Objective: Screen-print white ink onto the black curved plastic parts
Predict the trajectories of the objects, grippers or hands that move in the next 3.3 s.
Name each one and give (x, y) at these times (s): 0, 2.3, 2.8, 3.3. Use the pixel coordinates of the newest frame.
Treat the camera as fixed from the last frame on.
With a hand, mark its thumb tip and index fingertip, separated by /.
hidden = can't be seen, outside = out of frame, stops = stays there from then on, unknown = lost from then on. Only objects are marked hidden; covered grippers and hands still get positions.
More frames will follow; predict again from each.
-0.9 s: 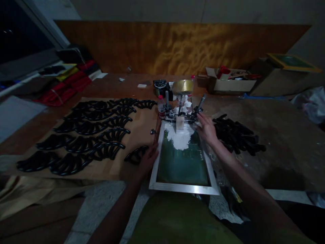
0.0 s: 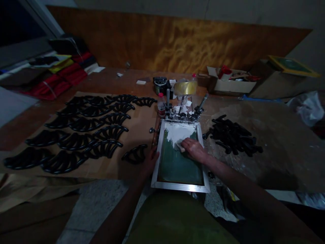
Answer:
aluminium screen-printing frame with green mesh: (180, 156) (207, 120) (207, 120) (188, 151)
small pale squeegee: (181, 146) (185, 111) stops
left hand: (159, 152)/(159, 148) (130, 159)/(130, 161) (136, 135)/(141, 138) (152, 135)/(159, 138)

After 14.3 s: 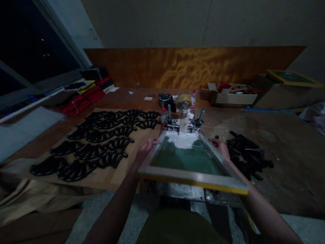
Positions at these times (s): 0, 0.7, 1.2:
aluminium screen-printing frame with green mesh: (187, 158) (181, 168) (182, 169)
small pale squeegee: (183, 126) (185, 143) (179, 151)
left hand: (153, 140)/(160, 144) (161, 161)/(161, 156) (161, 162)/(161, 156)
right hand: (208, 142)/(205, 140) (187, 144)/(186, 145) (185, 154)/(183, 155)

